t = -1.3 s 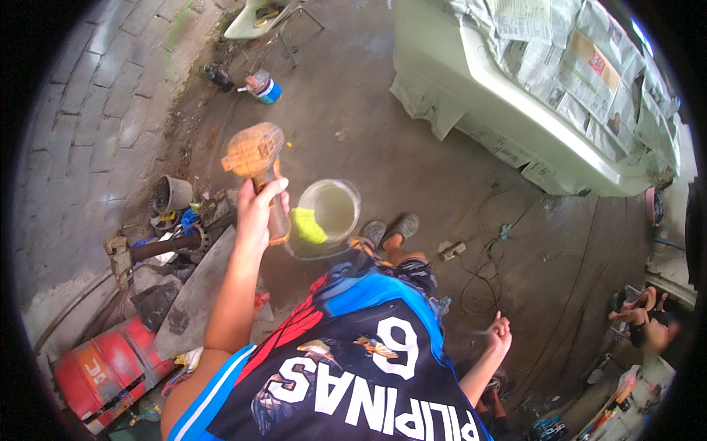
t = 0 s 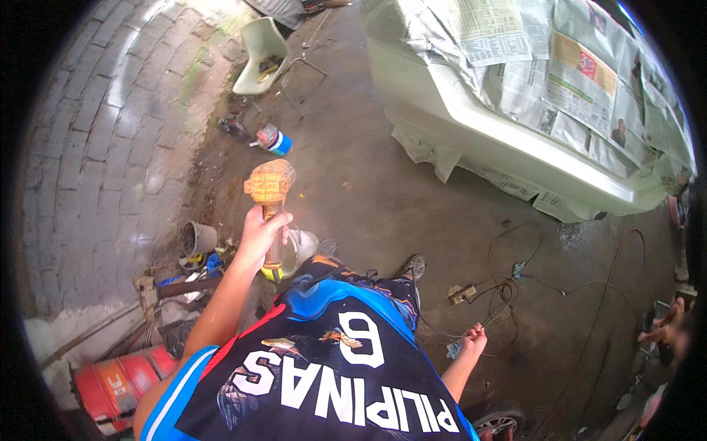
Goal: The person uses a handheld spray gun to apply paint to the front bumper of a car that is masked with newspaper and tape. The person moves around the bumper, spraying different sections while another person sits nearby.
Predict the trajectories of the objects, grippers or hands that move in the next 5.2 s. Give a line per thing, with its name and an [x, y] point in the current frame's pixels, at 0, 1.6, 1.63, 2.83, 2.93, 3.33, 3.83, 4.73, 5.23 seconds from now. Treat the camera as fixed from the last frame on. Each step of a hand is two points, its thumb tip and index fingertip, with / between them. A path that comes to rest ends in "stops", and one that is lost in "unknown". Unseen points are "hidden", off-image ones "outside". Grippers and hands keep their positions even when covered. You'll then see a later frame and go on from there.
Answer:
orange heat gun: [271, 190] [287, 145] [287, 146] [261, 141] [256, 136] [270, 131] [279, 125] [307, 84] [318, 84]
black power cord: [444, 334] [330, 318] [329, 319] [360, 326] [358, 325] [368, 303] [359, 304] [327, 260] [320, 249]
left hand: [290, 217]/[283, 211] [288, 160]/[285, 162] [287, 161]/[285, 162] [260, 152]/[265, 156] [255, 151]/[262, 148] [270, 143]/[273, 144] [284, 147]/[285, 143] [307, 100]/[305, 102] [319, 94]/[315, 97]
right hand: [484, 326]/[481, 325] [354, 344]/[353, 338] [356, 345]/[355, 339] [388, 362]/[386, 357] [386, 358]/[384, 353] [387, 339]/[388, 337] [389, 338]/[386, 334] [324, 317]/[324, 310] [290, 313]/[287, 305]

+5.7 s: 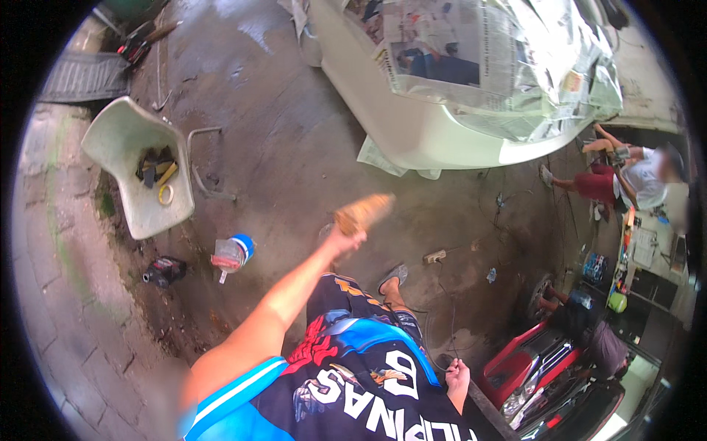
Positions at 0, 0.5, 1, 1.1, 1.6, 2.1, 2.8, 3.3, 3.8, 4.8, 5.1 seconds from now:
orange heat gun: [361, 215] [337, 165] [245, 59] [248, 71] [371, 220] [333, 213] [482, 237] [473, 242] [422, 256] [353, 219] [354, 229]
black power cord: [451, 336] [406, 287] [358, 219] [351, 242] [406, 353] [417, 340] [444, 294] [431, 279] [440, 323] [425, 326] [410, 320]
left hand: [364, 234]/[362, 234] [349, 190]/[347, 191] [266, 72]/[261, 79] [269, 86]/[266, 91] [367, 239]/[363, 235] [344, 236]/[338, 232] [477, 259]/[478, 257] [477, 260]/[472, 260] [419, 272]/[413, 256] [359, 246]/[355, 241] [348, 253]/[347, 234]
right hand: [460, 360]/[457, 360] [443, 344]/[441, 344] [440, 352]/[437, 350] [439, 356]/[437, 355] [433, 360]/[431, 359] [447, 339]/[445, 338] [477, 324]/[474, 324] [468, 326]/[466, 327] [465, 316]/[463, 317] [449, 323]/[446, 323] [434, 321]/[430, 320]

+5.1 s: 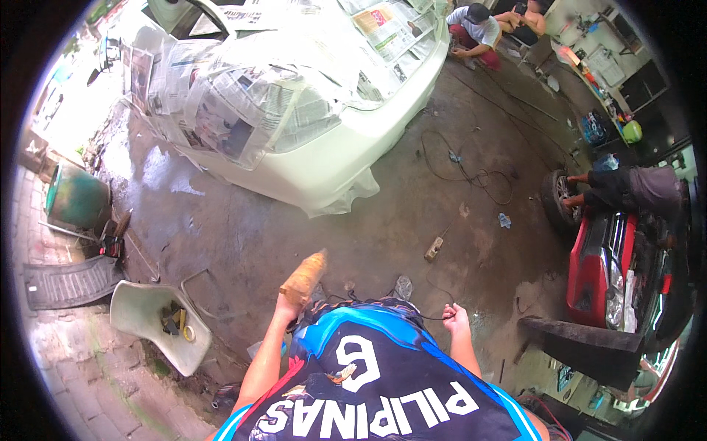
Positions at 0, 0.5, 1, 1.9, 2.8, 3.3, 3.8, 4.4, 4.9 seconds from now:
orange heat gun: [304, 279] [280, 276] [259, 256] [155, 218] [169, 238] [300, 271] [244, 292] [397, 242] [334, 273]
black power cord: [431, 318] [433, 302] [421, 290] [342, 225] [326, 258] [441, 344] [440, 324] [462, 299] [462, 302]
left hand: [311, 299]/[302, 285] [284, 294]/[279, 282] [270, 266]/[267, 265] [162, 215]/[166, 216] [184, 237]/[187, 240] [301, 287]/[295, 276] [263, 300]/[259, 302] [402, 264]/[395, 256] [356, 275]/[354, 283]
right hand: [455, 303]/[450, 305] [453, 327]/[446, 328] [474, 320]/[468, 322] [481, 315]/[474, 319] [462, 329]/[458, 330] [468, 334]/[464, 333] [465, 308]/[464, 308] [489, 282]/[484, 280] [482, 286]/[477, 285]

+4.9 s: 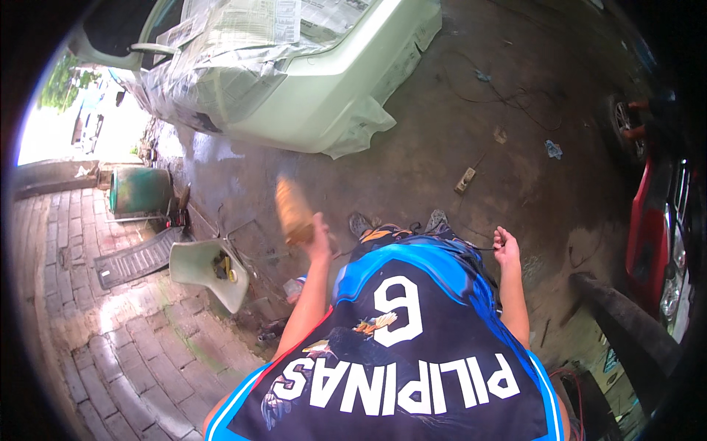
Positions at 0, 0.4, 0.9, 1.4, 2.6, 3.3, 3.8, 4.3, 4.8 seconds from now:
orange heat gun: [295, 214] [291, 192] [279, 153] [285, 129] [379, 154] [229, 220] [268, 210] [189, 211] [222, 212]
black power cord: [477, 246] [480, 241] [412, 208] [410, 218] [492, 250] [370, 219] [377, 223] [337, 194] [336, 221]
left hand: [318, 215]/[319, 222] [319, 199]/[320, 206] [303, 156]/[302, 160] [312, 138]/[310, 141] [392, 173]/[386, 173] [254, 220]/[254, 221] [277, 217]/[278, 219] [197, 206]/[199, 208] [230, 206]/[232, 209]
right hand: [503, 228]/[498, 226] [512, 218]/[508, 217] [518, 220]/[513, 219] [515, 226]/[509, 226] [528, 241]/[522, 240] [506, 224]/[499, 226] [472, 242]/[467, 245] [452, 265]/[446, 264] [456, 260]/[450, 259]

